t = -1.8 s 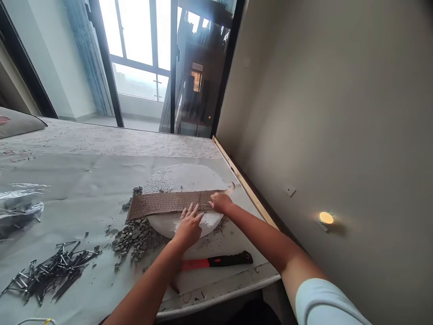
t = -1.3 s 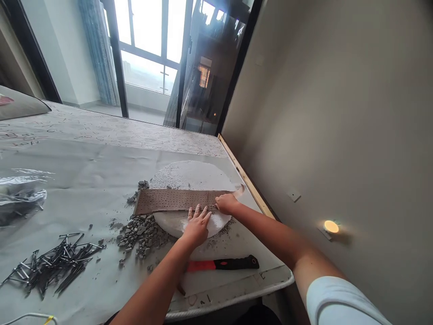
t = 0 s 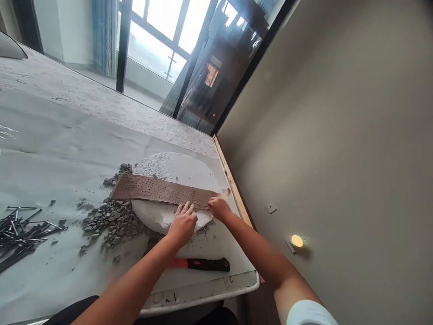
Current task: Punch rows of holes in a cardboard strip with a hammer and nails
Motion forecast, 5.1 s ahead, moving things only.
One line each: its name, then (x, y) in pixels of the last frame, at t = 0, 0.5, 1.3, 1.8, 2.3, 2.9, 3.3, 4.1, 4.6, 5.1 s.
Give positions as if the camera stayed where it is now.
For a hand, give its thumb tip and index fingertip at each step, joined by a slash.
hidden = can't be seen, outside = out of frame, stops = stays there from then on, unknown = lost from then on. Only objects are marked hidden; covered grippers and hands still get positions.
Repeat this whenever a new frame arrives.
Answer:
right hand: (212, 206)/(211, 209) (211, 205)/(211, 206) (211, 204)/(209, 205) (210, 208)/(208, 210) (211, 198)/(211, 199) (199, 214)/(198, 216) (209, 209)/(206, 211) (208, 202)/(207, 202) (202, 214)/(201, 217) (202, 204)/(202, 206)

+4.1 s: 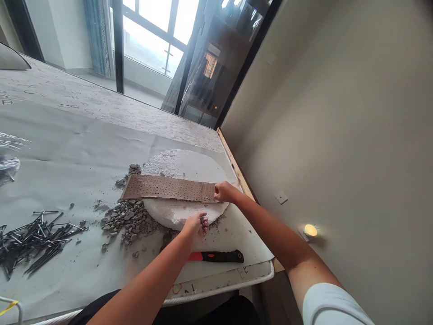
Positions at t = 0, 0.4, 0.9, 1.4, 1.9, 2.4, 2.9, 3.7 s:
right hand: (217, 196)/(216, 196) (212, 209)/(211, 211) (211, 198)/(211, 200) (212, 198)/(211, 198) (207, 205)/(204, 207) (211, 197)/(210, 200) (212, 200)/(209, 201) (205, 208)/(205, 210)

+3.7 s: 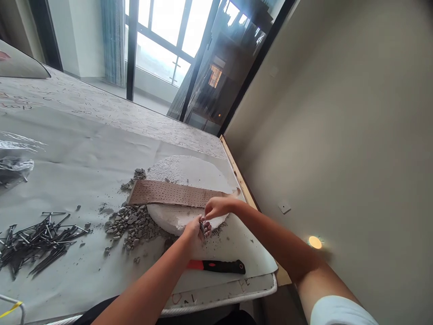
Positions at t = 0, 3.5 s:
right hand: (209, 214)/(208, 216) (215, 238)/(217, 241)

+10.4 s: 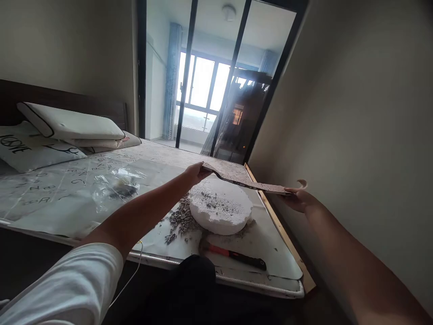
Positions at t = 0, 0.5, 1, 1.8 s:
perforated cardboard strip: (249, 184) (249, 187) (238, 197) (221, 218)
left hand: (203, 162)/(206, 163) (208, 167)/(211, 168) (201, 186)/(205, 182) unknown
right hand: (284, 190)/(281, 185) (286, 195)/(286, 188) (279, 209)/(278, 205) (258, 238)/(260, 237)

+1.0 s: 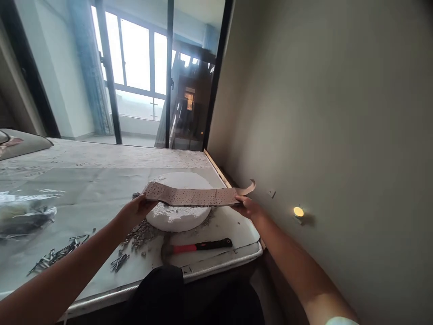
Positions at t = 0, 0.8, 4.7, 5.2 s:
perforated cardboard strip: (193, 197) (173, 226) hidden (340, 288)
right hand: (234, 197)/(232, 193) (219, 232)/(221, 230) (283, 252)/(286, 259) outside

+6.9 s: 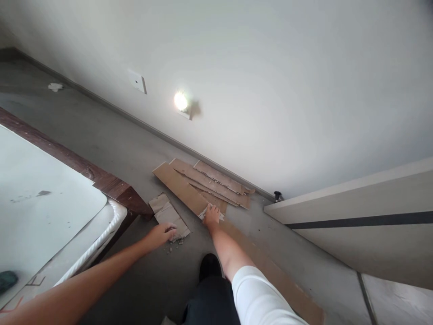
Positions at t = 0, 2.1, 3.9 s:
left hand: (175, 231)/(179, 230) (171, 226)/(167, 228) (172, 226)/(173, 225)

